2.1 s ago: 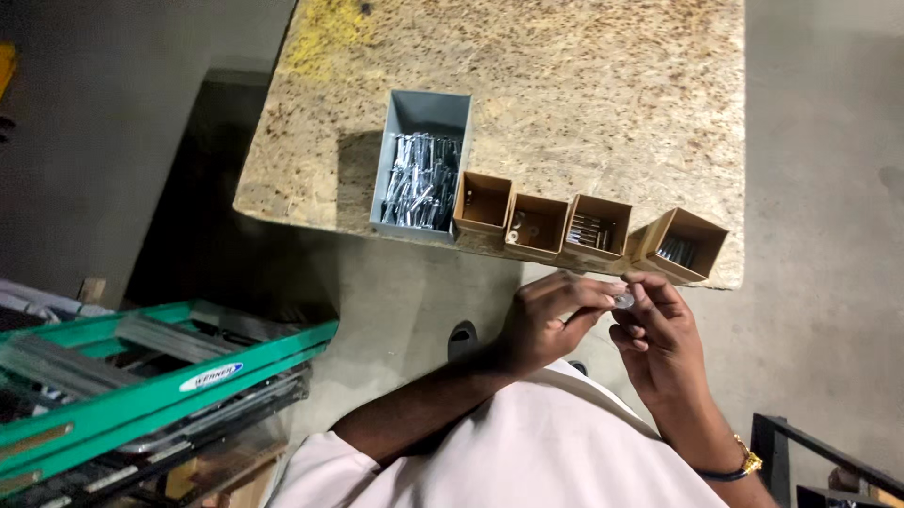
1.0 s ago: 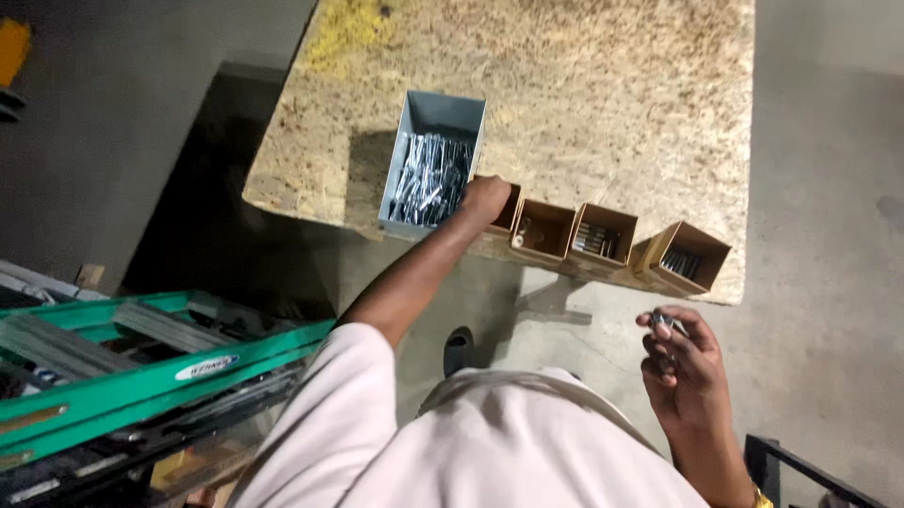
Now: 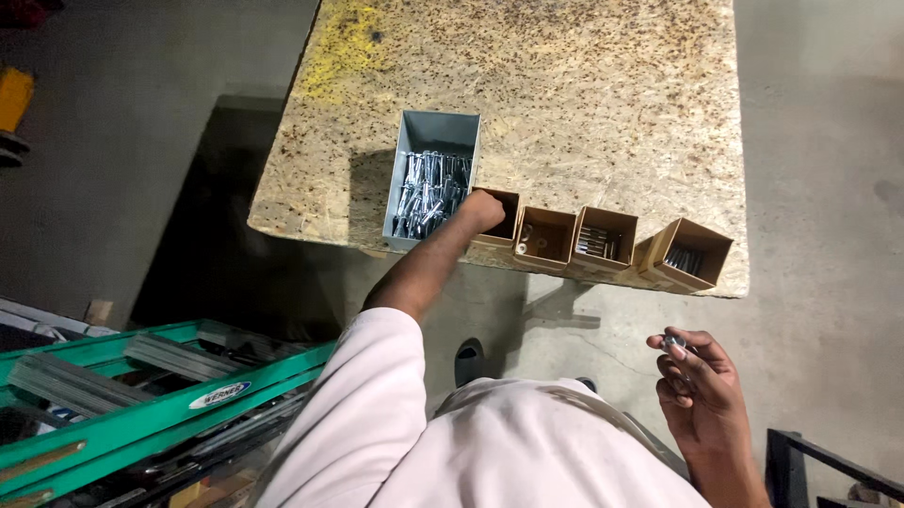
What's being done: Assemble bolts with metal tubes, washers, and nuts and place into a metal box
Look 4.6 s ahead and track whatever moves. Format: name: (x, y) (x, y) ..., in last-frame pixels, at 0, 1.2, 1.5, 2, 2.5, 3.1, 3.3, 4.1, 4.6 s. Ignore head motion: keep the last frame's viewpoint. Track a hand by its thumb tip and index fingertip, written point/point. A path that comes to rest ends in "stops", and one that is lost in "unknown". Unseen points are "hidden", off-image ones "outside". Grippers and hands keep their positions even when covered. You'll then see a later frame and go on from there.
bolt with metal sleeve: (674, 343) (652, 339) (660, 341) (615, 327) (545, 332) (478, 359) (484, 373) (504, 490) outside
left hand: (490, 217)/(489, 222) (495, 222)/(501, 221) (505, 207)/(506, 217) (582, 331)/(579, 315) (523, 341)/(517, 326) (454, 372)/(448, 360) (464, 385)/(458, 361) outside/(482, 501) outside
right hand: (670, 353)/(672, 337) (652, 346)/(655, 334) (660, 349)/(662, 336) (597, 338)/(607, 321) (533, 333)/(540, 326) (494, 361)/(501, 356) (497, 377)/(507, 374) (511, 483)/(516, 476) outside

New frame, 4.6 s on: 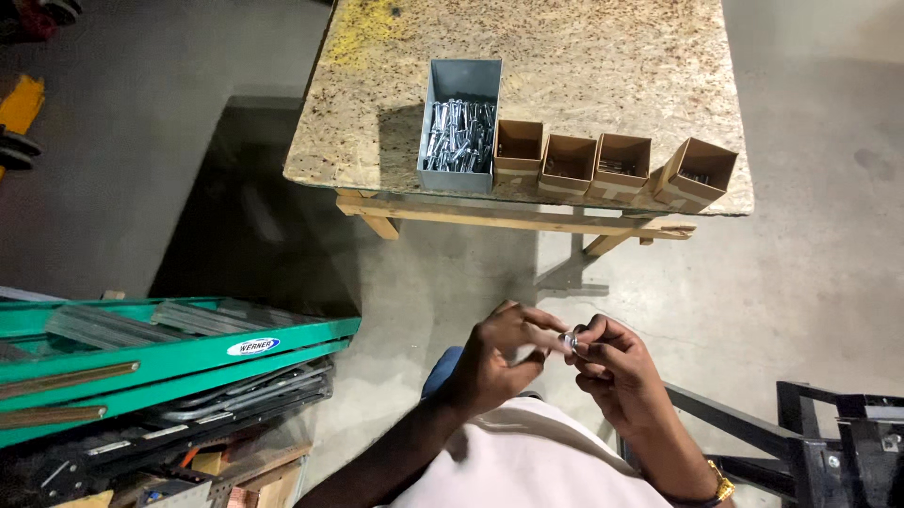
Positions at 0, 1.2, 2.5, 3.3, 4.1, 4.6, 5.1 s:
bolt with metal sleeve: (572, 341) (585, 350) (571, 337) (572, 338) (573, 329) (552, 289) (442, 177)
left hand: (542, 350)/(567, 350) (579, 352)/(570, 350) (545, 327)/(542, 338) (545, 328)/(540, 342) (565, 335)/(549, 323) (537, 279)/(543, 271) (441, 164)/(437, 151)
right hand: (576, 349)/(589, 346) (584, 351)/(601, 355) (572, 359)/(568, 330) (584, 346)/(574, 357) (588, 329)/(582, 354) (555, 308)/(558, 322) (568, 241)/(565, 252)

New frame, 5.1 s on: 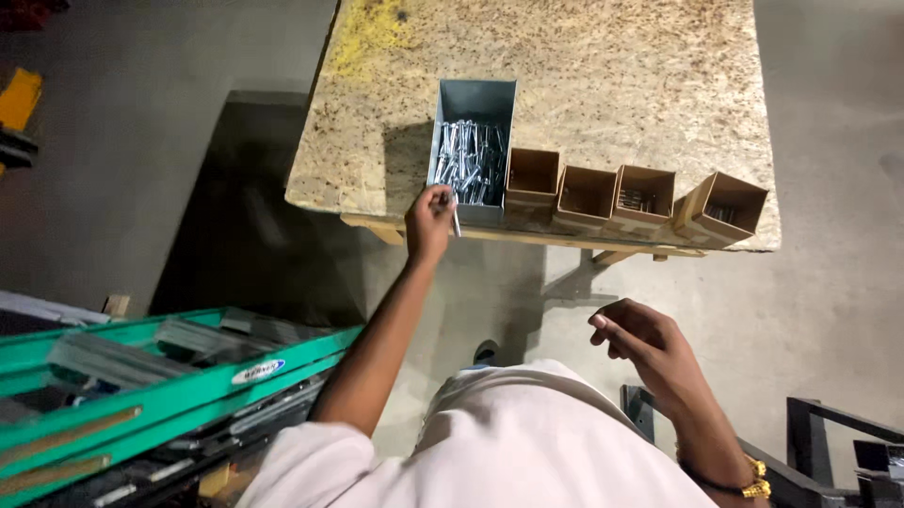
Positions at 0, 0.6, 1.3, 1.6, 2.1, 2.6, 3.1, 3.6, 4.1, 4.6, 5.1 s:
bolt with metal sleeve: (455, 216) (452, 170) hidden hidden hidden hidden hidden hidden hidden hidden hidden
steel bolt: hidden hidden hidden hidden hidden (774, 181) (743, 272) (777, 300) (790, 310) (788, 300) (703, 229)
metal tube: hidden hidden hidden hidden hidden hidden hidden hidden hidden (662, 194) (689, 208)
left hand: (453, 202)/(450, 189) (464, 186)/(463, 171) (563, 262)/(560, 249) (566, 274)/(562, 260) (568, 279)/(563, 263) (573, 247)/(568, 233) (645, 201)/(655, 206) (638, 209)/(638, 205) (634, 198)/(637, 200) (666, 199)/(666, 189) (691, 209)/(674, 191)
right hand: (596, 319)/(591, 325) (718, 243)/(706, 250) (682, 219)/(678, 213) (698, 217)/(682, 223) (699, 200)/(705, 201) (795, 166)/(818, 166) (749, 264)/(738, 257) (783, 293)/(767, 283) (798, 305)/(779, 291) (785, 286)/(783, 282) (723, 234)/(730, 230)

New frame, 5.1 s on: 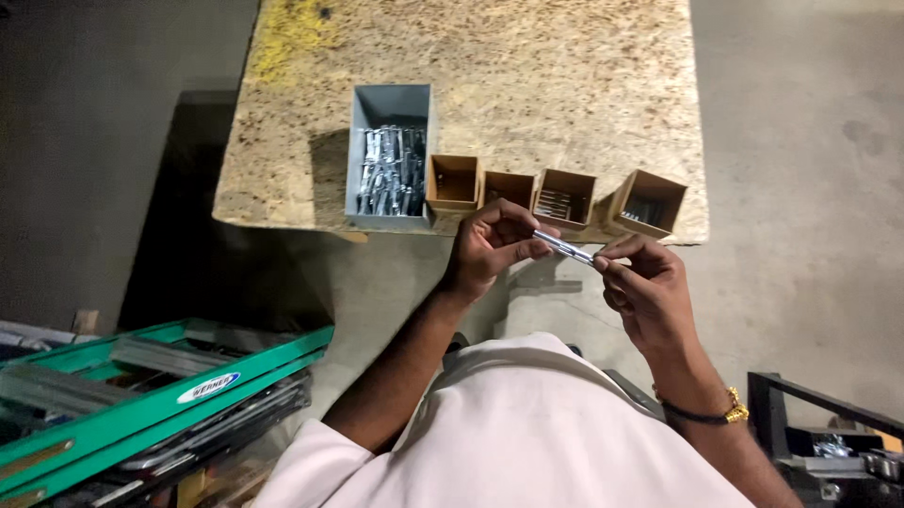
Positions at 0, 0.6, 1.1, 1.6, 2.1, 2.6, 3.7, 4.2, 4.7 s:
steel bolt: (579, 255) (583, 291) (634, 312) (639, 296) (549, 273) (509, 276) (606, 314) (565, 300) (462, 329)
left hand: (552, 244)/(539, 223) (525, 221)/(523, 217) (511, 200)/(517, 203) (534, 202)/(542, 190) (515, 262)/(521, 258) (492, 303)/(488, 286) (459, 182)/(457, 191) (507, 273)/(510, 261) (441, 342)/(434, 327)
right hand: (596, 261)/(604, 256) (579, 280)/(575, 277) (629, 302)/(637, 310) (636, 287)/(638, 294) (553, 261)/(557, 267) (511, 270)/(515, 250) (607, 321)/(610, 307) (559, 307)/(563, 294) (457, 337)/(460, 320)

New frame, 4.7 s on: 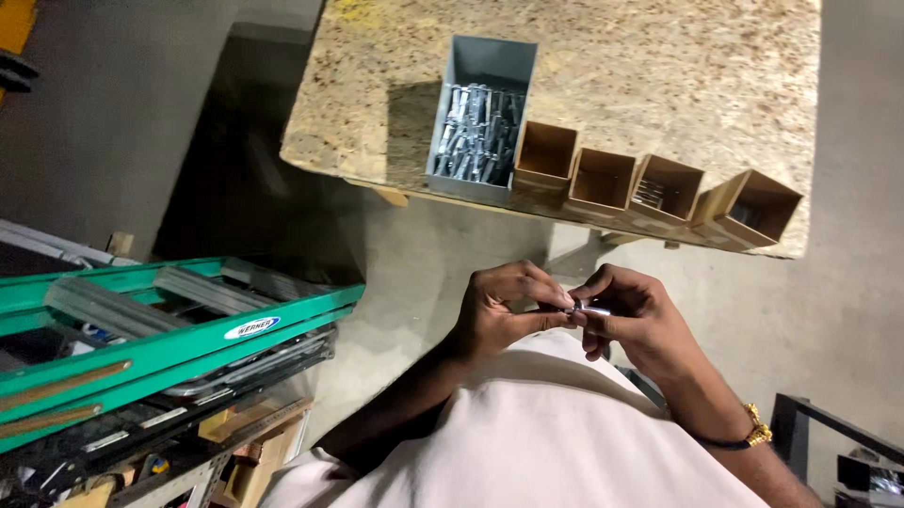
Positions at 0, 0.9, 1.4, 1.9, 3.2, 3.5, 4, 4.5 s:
steel bolt: (590, 310) (539, 307) (567, 290) (586, 286) (537, 311) (537, 305) (550, 306) (564, 310)
left hand: (574, 322)/(572, 305) (522, 316)/(516, 280) (556, 300)/(550, 269) (578, 283)/(571, 276) (495, 288)/(491, 297) (495, 279)/(498, 282) (504, 295)/(505, 289) (522, 298)/(514, 314)
right hand: (575, 318)/(576, 300) (552, 291)/(557, 293) (578, 277)/(588, 285) (593, 272)/(597, 271) (520, 320)/(532, 301) (522, 311)/(531, 305) (532, 304)/(543, 306) (550, 310)/(558, 312)

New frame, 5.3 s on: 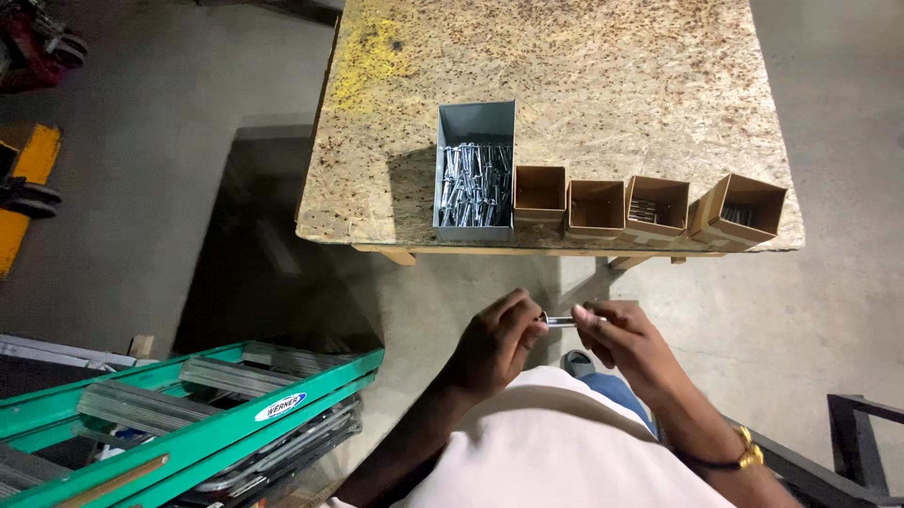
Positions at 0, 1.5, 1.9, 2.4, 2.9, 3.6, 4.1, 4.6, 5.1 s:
steel bolt: hidden hidden hidden hidden (720, 210) (793, 267) (716, 245) (736, 253) (725, 261)
cardboard box of bolts: (740, 212) (740, 212) (740, 212) (730, 202) (735, 204) (755, 186) stops
left hand: (541, 321)/(539, 327) (531, 223)/(525, 221) (560, 277)/(558, 272) (573, 257)/(572, 251) (642, 227)/(638, 222) (667, 212)/(665, 219) (701, 215)/(688, 200) (704, 218)/(708, 202) (722, 266)/(717, 253)
right hand: (580, 308)/(583, 337) (736, 212)/(728, 209) (719, 203)/(723, 209) (709, 209)/(707, 212) (722, 206)/(712, 203) (805, 258)/(792, 254) (731, 247)/(730, 238) (744, 247)/(744, 235) (729, 257)/(728, 243)

